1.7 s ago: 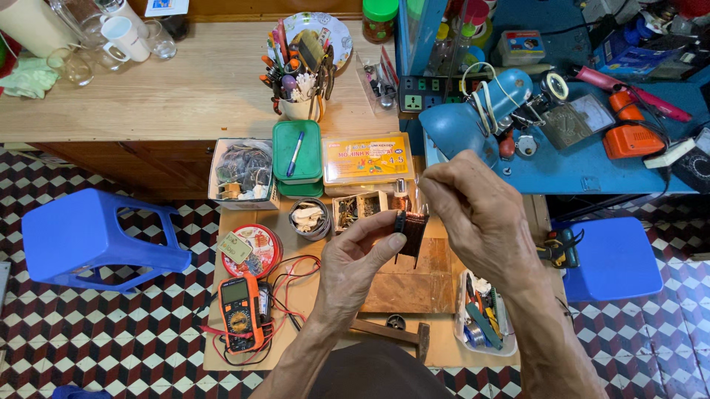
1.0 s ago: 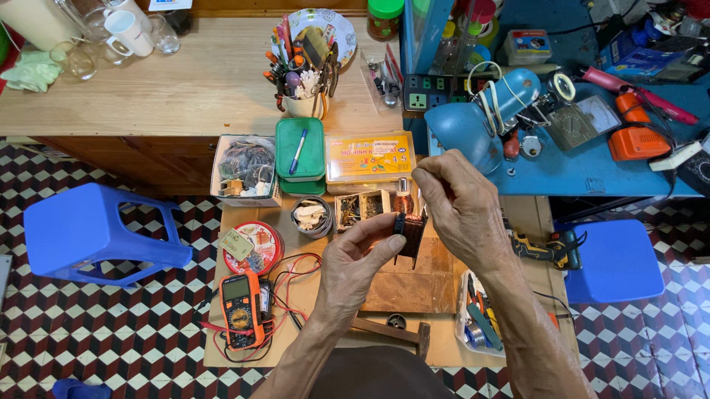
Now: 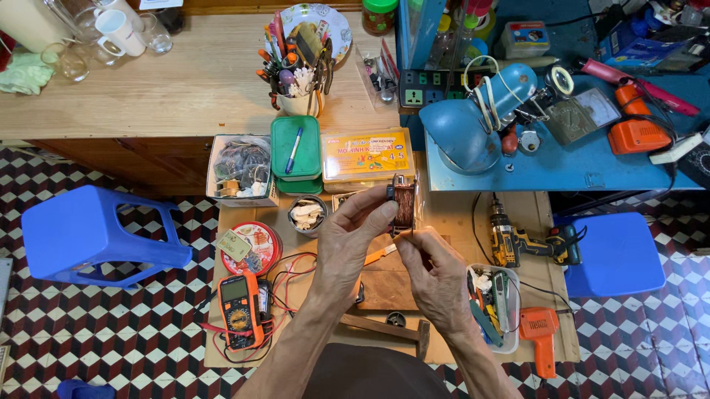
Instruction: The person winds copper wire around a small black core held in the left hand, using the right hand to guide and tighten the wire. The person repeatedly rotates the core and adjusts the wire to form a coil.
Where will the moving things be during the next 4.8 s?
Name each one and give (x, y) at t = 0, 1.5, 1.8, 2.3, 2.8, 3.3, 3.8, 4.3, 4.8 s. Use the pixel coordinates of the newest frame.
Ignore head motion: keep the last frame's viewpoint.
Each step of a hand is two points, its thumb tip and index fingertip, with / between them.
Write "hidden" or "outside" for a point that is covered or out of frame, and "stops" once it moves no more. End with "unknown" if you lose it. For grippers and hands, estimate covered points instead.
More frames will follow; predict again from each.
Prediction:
black bobbin core wound with copper wire: (403, 207) (401, 206) (403, 207) (403, 209) (402, 209) (401, 209) (401, 210) (398, 209) (400, 230)
left hand: (388, 211)/(390, 191) (392, 213)/(389, 191) (392, 212)/(389, 190) (392, 215)/(391, 192) (391, 214)/(390, 193) (390, 212)/(388, 192) (392, 217)/(387, 195) (389, 218)/(384, 196) (388, 236)/(389, 210)
right hand: (399, 243)/(399, 241) (399, 244)/(399, 245) (400, 244)/(400, 244) (399, 245)/(399, 242) (397, 244)/(396, 240) (397, 248)/(396, 242) (398, 250)/(396, 243) (401, 253)/(398, 251) (413, 203)/(415, 196)

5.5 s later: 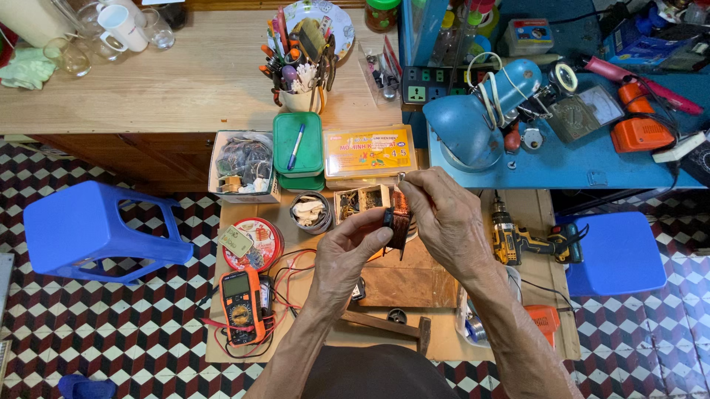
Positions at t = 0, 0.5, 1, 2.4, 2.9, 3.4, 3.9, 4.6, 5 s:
black bobbin core wound with copper wire: (397, 228) (397, 229) (397, 205) (404, 198) (411, 208) (421, 215) (403, 228) (399, 233) (396, 233)
left hand: (385, 236)/(385, 212) (386, 234)/(387, 213) (385, 206)/(386, 191) (392, 202)/(390, 183) (399, 213)/(397, 191) (399, 239)/(396, 197) (389, 233)/(388, 209) (387, 238)/(386, 214) (385, 237)/(384, 214)
right hand: (403, 188)/(407, 180) (405, 187)/(407, 186) (402, 230)/(395, 225) (397, 246)/(395, 241) (412, 249)/(408, 249) (437, 264)/(437, 254) (411, 171)/(415, 161) (408, 168)/(411, 164) (407, 173)/(408, 169)

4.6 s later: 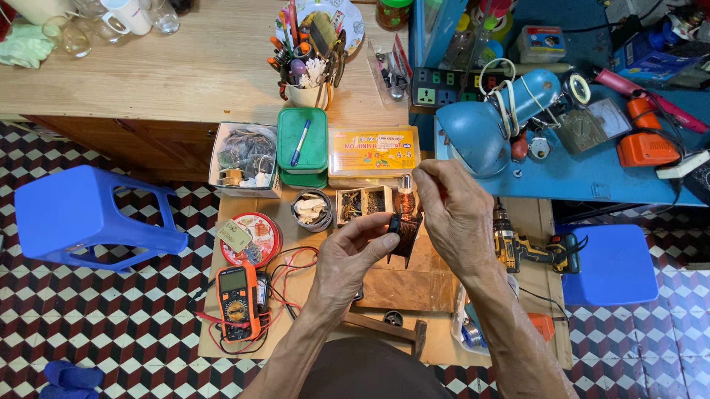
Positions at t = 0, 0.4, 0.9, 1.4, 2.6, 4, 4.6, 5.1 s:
black bobbin core wound with copper wire: (404, 237) (401, 237) (384, 220) (367, 212) (381, 219) (401, 197) (395, 245) (393, 241)
left hand: (392, 242)/(391, 218) (390, 241)/(389, 217) (363, 220)/(377, 207) (350, 210)/(368, 199) (380, 212)/(383, 210) (391, 189)/(399, 184) (390, 240)/(401, 228) (392, 242)/(398, 225)
right hand: (418, 173)/(421, 169) (416, 177)/(417, 173) (424, 204)/(416, 205) (399, 222)/(390, 217) (394, 242)/(395, 236) (408, 244)/(403, 242) (423, 197)/(419, 199) (416, 195)/(418, 193)

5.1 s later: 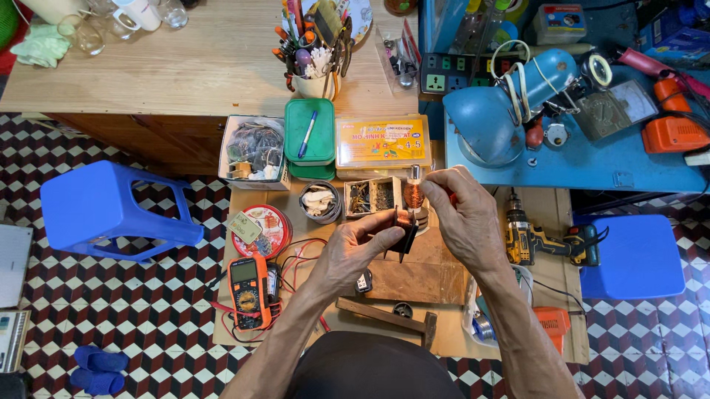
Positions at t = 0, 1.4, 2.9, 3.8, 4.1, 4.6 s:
black bobbin core wound with copper wire: (401, 233) (401, 231) (402, 190) (396, 186) (403, 232) (391, 238)
left hand: (398, 233)/(405, 216) (396, 231)/(400, 218) (396, 188)/(406, 173) (377, 176)/(397, 180) (394, 226)/(406, 215) (386, 239)/(396, 222)
right hand: (423, 185)/(426, 183) (419, 205)/(423, 198) (411, 231)/(410, 228) (401, 227)/(397, 222) (422, 190)/(417, 189) (421, 195)/(419, 188)

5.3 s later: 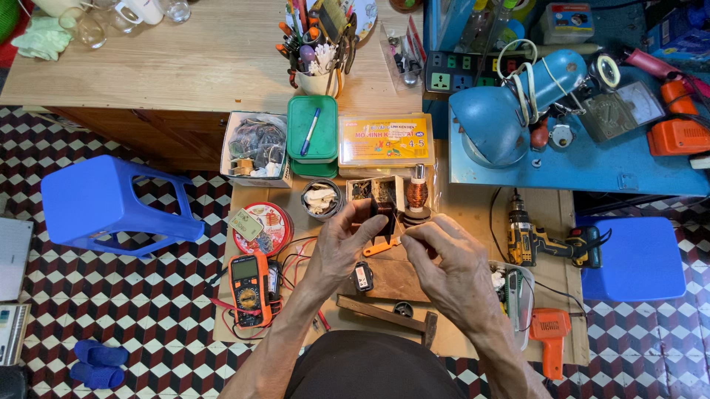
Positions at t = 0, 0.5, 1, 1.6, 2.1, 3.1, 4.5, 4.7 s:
black bobbin core wound with copper wire: (383, 219) (400, 198) (405, 201) (399, 243) (392, 231) (403, 193) (402, 238) (402, 236)
left hand: (382, 222)/(384, 207) (392, 195)/(398, 185) (393, 194)/(407, 193) (393, 242)/(408, 224) (389, 236)/(392, 216) (394, 187)/(402, 180) (398, 245)/(407, 222) (399, 249)/(403, 223)
right hand: (407, 239)/(407, 237) (407, 246)/(406, 242) (411, 232)/(408, 229) (424, 181)/(421, 168) (428, 236)/(426, 228) (410, 243)/(405, 237) (433, 218)/(431, 205) (433, 226)/(432, 215)

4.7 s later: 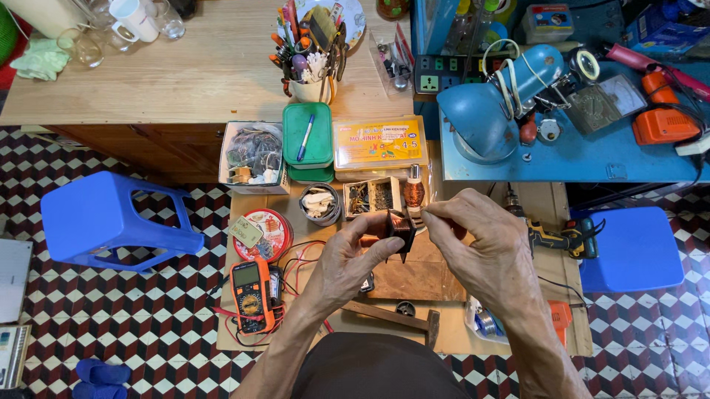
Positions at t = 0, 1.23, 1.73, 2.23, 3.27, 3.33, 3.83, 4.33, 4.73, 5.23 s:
black bobbin core wound with copper wire: (399, 233) (397, 208) (402, 196) (393, 191) (400, 202) (399, 205) (405, 230) (401, 223) (397, 218) (409, 199)
left hand: (397, 245)/(399, 220) (394, 202)/(397, 195) (391, 190)/(400, 188) (381, 184)/(390, 182) (384, 193)/(393, 197) (386, 197)/(394, 199) (398, 228)/(406, 215) (400, 234)/(397, 213) (397, 223)/(394, 207) (406, 191)/(409, 183)
right hand: (428, 220)/(427, 210) (418, 254)/(420, 252) (415, 249)/(414, 247) (412, 248)/(407, 248) (409, 222)/(401, 218) (411, 223)/(401, 217) (416, 192)/(411, 185) (422, 200)/(422, 194) (418, 214)/(419, 209) (419, 227)/(419, 223)

